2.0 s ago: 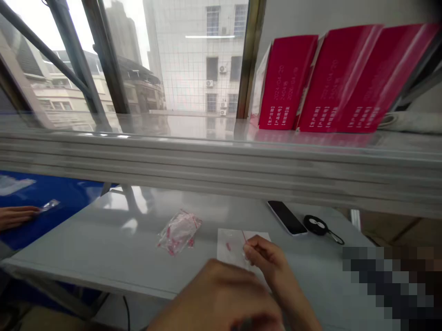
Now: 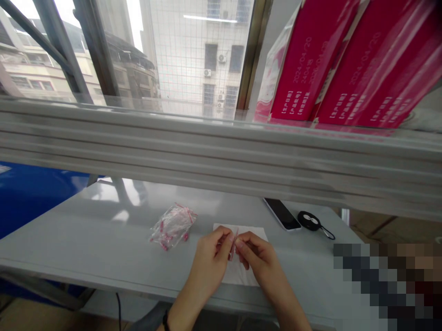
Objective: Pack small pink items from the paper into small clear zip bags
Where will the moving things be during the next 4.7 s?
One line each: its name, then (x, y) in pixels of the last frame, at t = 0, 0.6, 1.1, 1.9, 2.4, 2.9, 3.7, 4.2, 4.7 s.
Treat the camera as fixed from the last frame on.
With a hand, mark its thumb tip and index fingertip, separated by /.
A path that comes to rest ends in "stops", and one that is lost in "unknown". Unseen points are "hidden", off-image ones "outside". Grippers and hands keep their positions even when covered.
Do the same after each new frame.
small clear zip bag: (234, 243) (238, 242) (238, 240) (237, 246) (240, 259) (238, 245) stops
left hand: (234, 232)/(238, 247) (237, 240)/(245, 238) (241, 244)/(248, 243) (245, 252)/(249, 243) (243, 259)/(247, 266) (240, 249)/(246, 254) (245, 257)/(248, 260) (236, 245)/(238, 258) (236, 246)/(239, 258)
right hand: (238, 240)/(234, 249) (241, 238)/(237, 244) (240, 237)/(240, 247) (244, 238)/(245, 252) (242, 251)/(243, 265) (241, 240)/(243, 255) (240, 245)/(240, 252) (241, 244)/(243, 254) (239, 240)/(242, 256)

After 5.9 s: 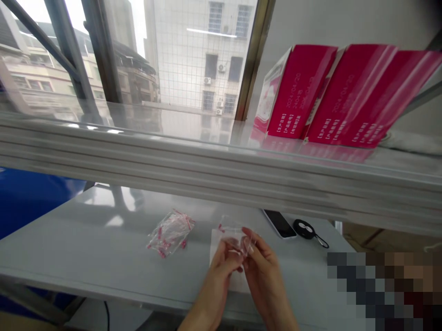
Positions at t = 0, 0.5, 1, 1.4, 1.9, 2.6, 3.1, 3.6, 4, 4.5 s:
small clear zip bag: (233, 235) (225, 245) (229, 245) (234, 243) (235, 242) (238, 244) (216, 248) (213, 248) (208, 251) (202, 249)
bunch of small pink items: (220, 227) (218, 231) (215, 234) (221, 231) (227, 232) (227, 240) (216, 247) hidden hidden hidden
left hand: (240, 256)/(243, 251) (214, 229)/(211, 245) (215, 231)/(209, 235) (219, 233)/(219, 244) (214, 233)/(211, 239) (223, 242)/(222, 241) (201, 227)/(213, 226) (202, 229)/(208, 228) (203, 233)/(205, 233) (193, 232)/(196, 231)
right hand: (247, 242)/(244, 231) (234, 244)/(230, 240) (237, 245)/(233, 235) (244, 243)/(239, 233) (248, 245)/(245, 232) (247, 246)/(244, 233) (221, 249)/(217, 237) (218, 247)/(213, 239) (207, 252)/(204, 243) (232, 242)/(229, 241)

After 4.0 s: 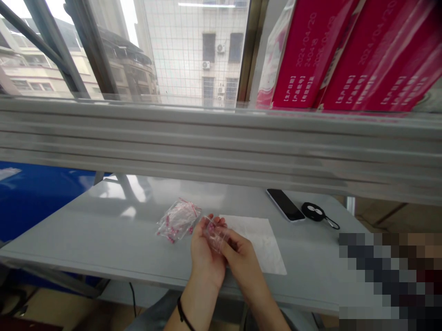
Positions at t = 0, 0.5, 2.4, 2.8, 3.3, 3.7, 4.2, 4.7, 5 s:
small clear zip bag: (215, 235) (210, 234) (228, 240) (212, 230) (228, 197) stops
small clear zip bag: hidden hidden hidden hidden hidden hidden (188, 213) (184, 210) (226, 231)
left hand: (209, 219)/(211, 219) (199, 218)/(202, 217) (223, 221)/(225, 223) (206, 213)/(210, 212) (223, 180)/(222, 181) (191, 214)/(189, 206) (187, 217)/(190, 215) (180, 207)/(184, 203) (221, 230)/(225, 233)
right hand: (214, 236)/(211, 228) (239, 227)/(236, 226) (243, 217)/(236, 221) (259, 211)/(250, 215) (280, 210)/(269, 213) (270, 215)/(265, 218) (265, 219)/(262, 222) (268, 220)/(263, 223) (242, 240)/(234, 230)

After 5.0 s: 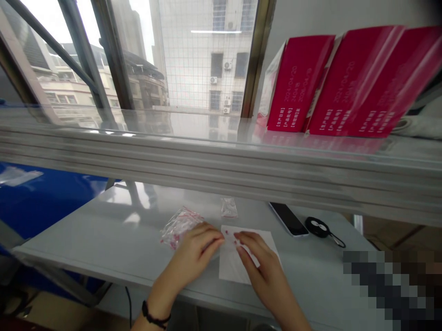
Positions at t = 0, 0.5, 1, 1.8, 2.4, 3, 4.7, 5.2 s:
small clear zip bag: (227, 241) (231, 251) (233, 260) (234, 265) (230, 260) (239, 246) (209, 247) (210, 252)
bunch of small pink items: hidden hidden hidden hidden hidden (222, 231) (202, 234) hidden
left hand: (221, 239)/(226, 243) (227, 246)/(231, 236) (248, 278)/(242, 254) (232, 256)/(228, 271) (225, 258)/(223, 272) (253, 279)/(251, 284) (214, 237)/(209, 233) (207, 235)/(207, 239)
right hand: (242, 250)/(235, 240) (238, 253)/(238, 265) (238, 253)/(241, 263) (235, 258)/(238, 273) (239, 267)/(234, 278) (246, 246)/(243, 231) (210, 258)/(207, 249) (229, 246)/(222, 243)

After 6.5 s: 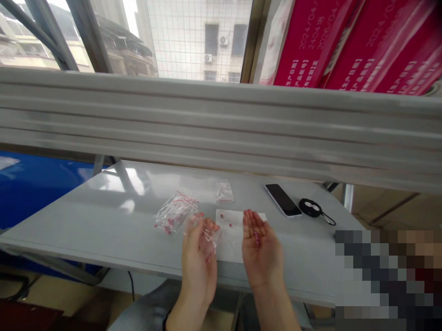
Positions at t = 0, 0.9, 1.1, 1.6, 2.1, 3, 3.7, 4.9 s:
small clear zip bag: (204, 235) (234, 247) (235, 247) (234, 247) (234, 247) (226, 191) (229, 194) (222, 194)
bunch of small pink items: (257, 240) (256, 229) (255, 231) (246, 230) stops
left hand: (204, 220)/(204, 218) (227, 227)/(234, 226) (227, 227)/(235, 226) (227, 228)/(235, 227) (227, 228)/(234, 228) (225, 180)/(222, 178) (219, 183)/(214, 185) (192, 208)/(196, 215)
right hand: (260, 220)/(256, 214) (268, 212)/(263, 210) (267, 212)/(262, 209) (264, 212)/(259, 209) (261, 211)/(252, 210) (292, 213)/(289, 215) (294, 216)/(294, 222) (269, 224)/(264, 222)

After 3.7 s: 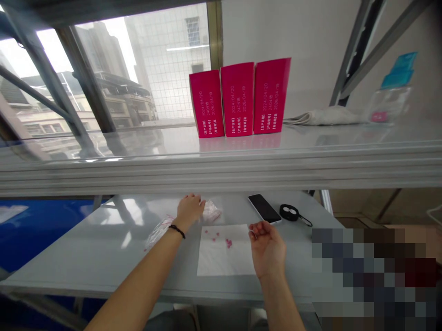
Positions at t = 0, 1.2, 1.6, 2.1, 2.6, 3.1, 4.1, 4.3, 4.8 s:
small clear zip bag: hidden (178, 231) (194, 264) (194, 255) (197, 242) (200, 244) (201, 246) (199, 250) (199, 254)
left hand: (203, 202)/(200, 204) (173, 227)/(177, 234) (198, 255)/(197, 268) (187, 240)/(188, 242) (197, 248)/(201, 247) (199, 246)/(205, 252) (195, 246)/(196, 256) (193, 246)/(193, 257) (197, 246)/(194, 265)
right hand: (263, 221)/(263, 227) (236, 231)/(232, 230) (201, 257)/(199, 269) (201, 254)/(205, 268) (201, 245)/(206, 254) (200, 249)/(202, 260) (206, 243)/(208, 257) (206, 250)/(204, 258) (201, 257)/(198, 268)

